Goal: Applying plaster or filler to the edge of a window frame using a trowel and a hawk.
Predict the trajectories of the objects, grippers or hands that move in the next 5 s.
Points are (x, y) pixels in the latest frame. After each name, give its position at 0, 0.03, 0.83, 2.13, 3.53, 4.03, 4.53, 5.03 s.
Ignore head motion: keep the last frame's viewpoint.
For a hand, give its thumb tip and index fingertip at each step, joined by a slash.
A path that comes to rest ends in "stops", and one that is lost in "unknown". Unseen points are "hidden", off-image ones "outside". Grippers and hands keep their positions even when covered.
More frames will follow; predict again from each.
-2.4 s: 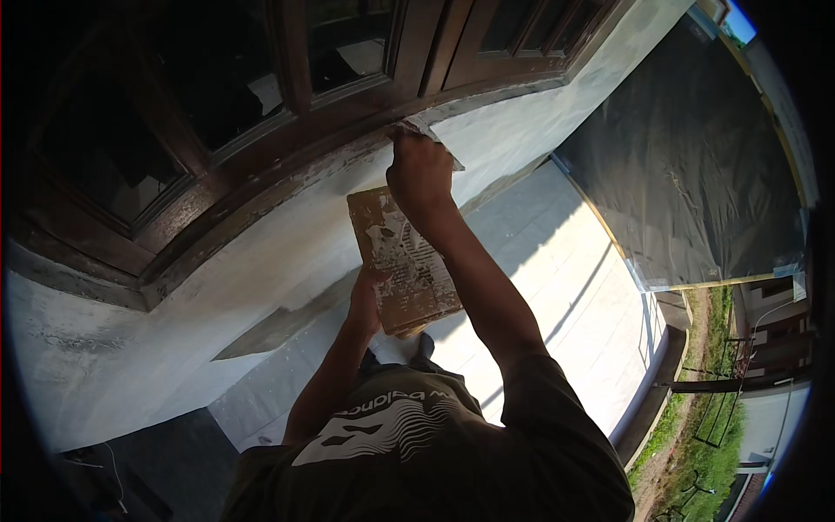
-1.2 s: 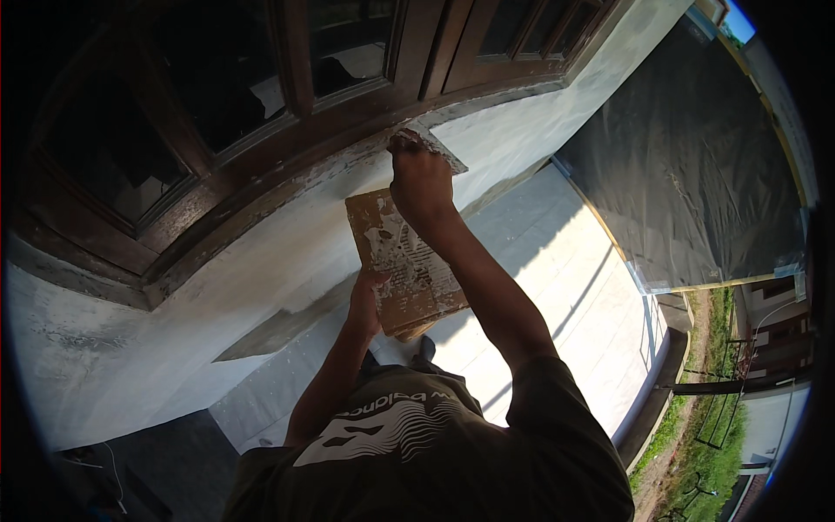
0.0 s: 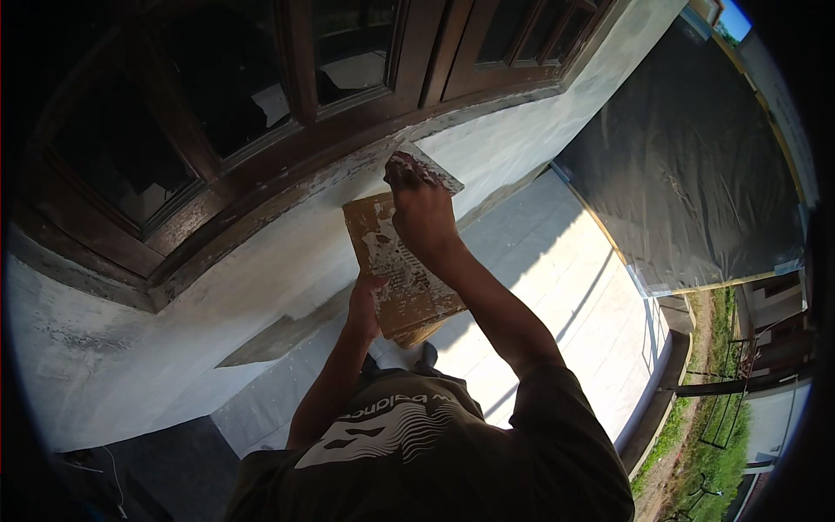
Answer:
plaster-smeared cardboard hawk: (402, 262) (400, 262) hidden (402, 270) (426, 292) (400, 291) (385, 283) (387, 272)
red-handled wide putty scraper: (421, 166) (416, 168) (419, 155) (442, 146) (477, 281) (443, 284) (445, 245) (412, 160)
right hand: (408, 197)/(393, 173) (406, 198)/(392, 172) (405, 186)/(392, 164) (430, 166)/(416, 145) (500, 273)/(493, 254) (464, 282)/(456, 262) (463, 264)/(464, 233) (436, 172)/(424, 157)

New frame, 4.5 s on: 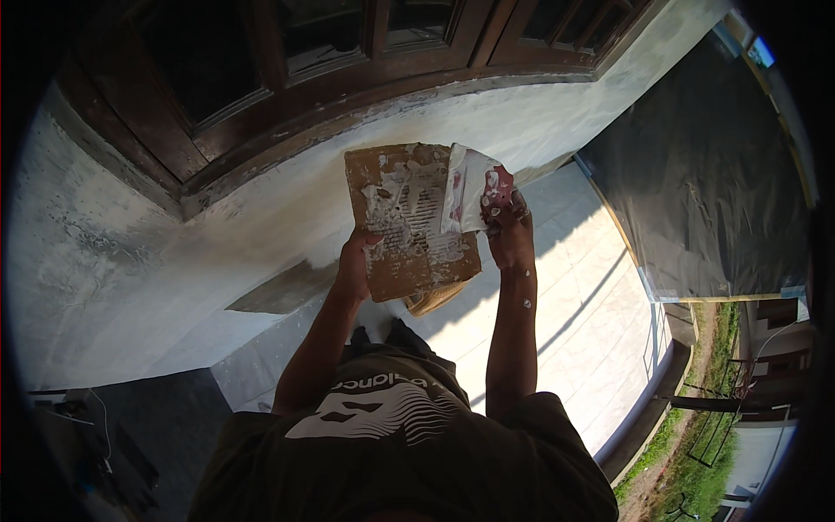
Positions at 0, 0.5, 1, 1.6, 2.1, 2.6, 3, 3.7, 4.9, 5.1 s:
red-handled wide putty scraper: (475, 189) (453, 108) (455, 119) (437, 111) (424, 119) (441, 102) (431, 110) (447, 105) (428, 115) (428, 112)
right hand: (490, 209)/(493, 181) (474, 122)/(465, 107) (470, 142)/(446, 118) (445, 129)/(424, 107) (412, 142)/(406, 138) (447, 121)/(432, 106) (424, 127)/(411, 118) (459, 125)/(437, 102) (431, 139)/(410, 116) (441, 135)/(413, 116)

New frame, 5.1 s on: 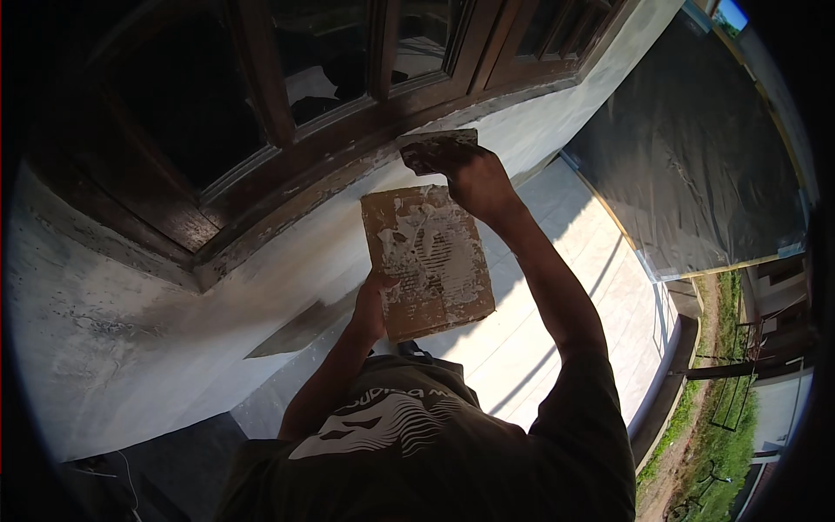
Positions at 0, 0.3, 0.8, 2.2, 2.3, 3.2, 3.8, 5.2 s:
red-handled wide putty scraper: (437, 149) (463, 140) (477, 132) (447, 148) (443, 153) (436, 163) (465, 142) (460, 147)
right hand: (452, 170)/(423, 154) (480, 159)/(451, 142) (489, 145)/(466, 126) (441, 173)/(435, 163) (436, 179)/(430, 171) (440, 189)/(425, 174) (466, 158)/(462, 144) (470, 162)/(450, 140)

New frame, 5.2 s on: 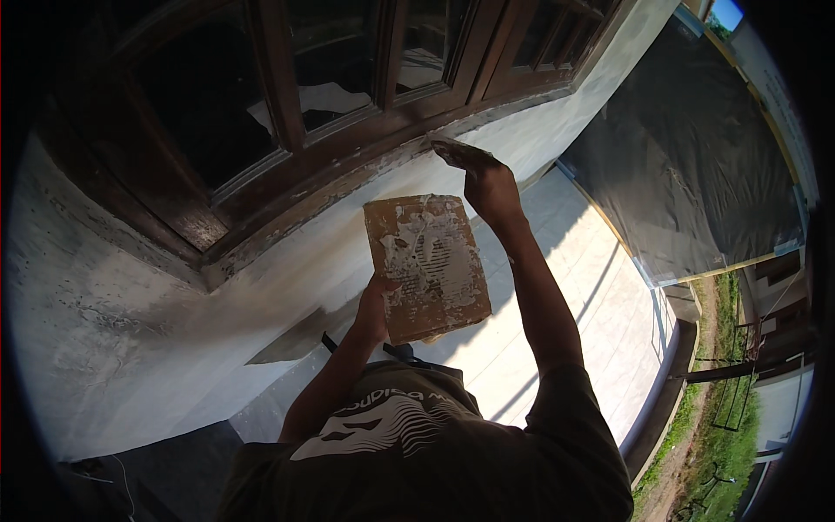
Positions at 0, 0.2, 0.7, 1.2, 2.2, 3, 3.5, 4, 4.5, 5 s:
red-handled wide putty scraper: (461, 154) (455, 154) (446, 155) (465, 146) (465, 152) (440, 151) (422, 177) (432, 156) (427, 165) (415, 181)
right hand: (470, 168)/(451, 147) (466, 173)/(445, 154) (460, 181)/(439, 156) (479, 160)/(456, 142) (476, 174)/(457, 152) (438, 170)/(422, 158) (427, 198)/(418, 180) (414, 176)/(414, 179) (425, 192)/(415, 178) (431, 202)/(419, 176)

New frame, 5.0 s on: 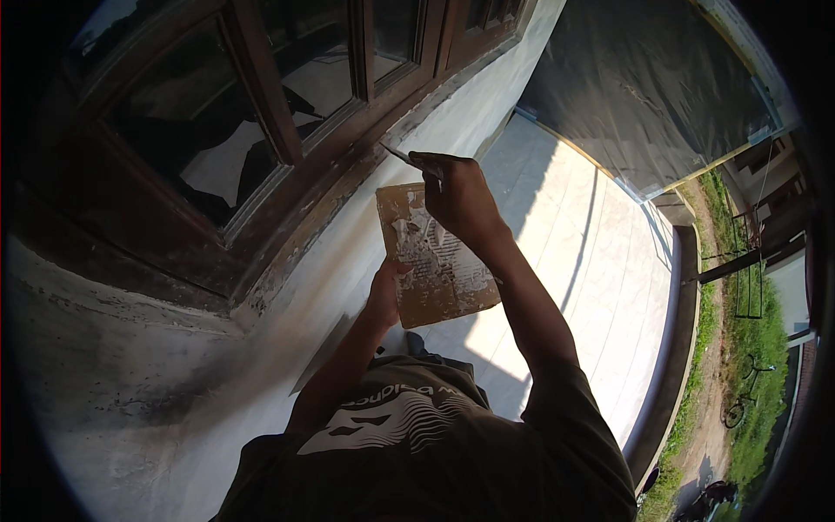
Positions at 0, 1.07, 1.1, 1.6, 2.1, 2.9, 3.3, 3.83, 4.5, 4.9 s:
red-handled wide putty scraper: (417, 162) (484, 252) (482, 253) (484, 250) (483, 231) (487, 217) (448, 135) (421, 161) (415, 147) (410, 166)
right hand: (439, 177)/(420, 157) (501, 244)/(495, 235) (500, 246)/(493, 235) (501, 248)/(491, 233) (502, 230)/(491, 215) (501, 216)/(491, 204) (462, 145)/(458, 133) (433, 174)/(406, 155) (424, 162)/(400, 146) (422, 183)/(396, 164)

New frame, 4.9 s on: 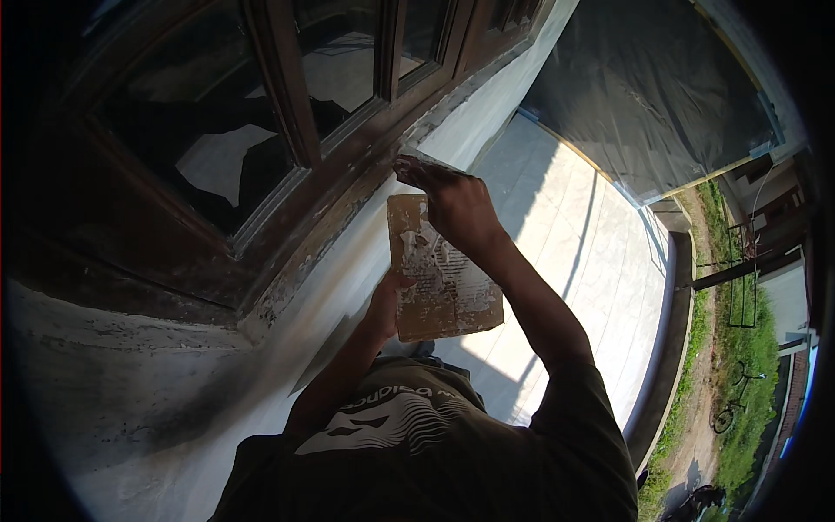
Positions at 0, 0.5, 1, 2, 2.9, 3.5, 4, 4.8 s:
red-handled wide putty scraper: (428, 171) (428, 141) (421, 163) (432, 151) (422, 145) (411, 179) (442, 134) (415, 177)
right hand: (439, 190)/(414, 169) (438, 161)/(411, 141) (413, 196)/(395, 179) (416, 177)/(410, 171) (431, 166)/(403, 146) (426, 186)/(408, 169) (452, 151)/(432, 128) (423, 200)/(396, 171)

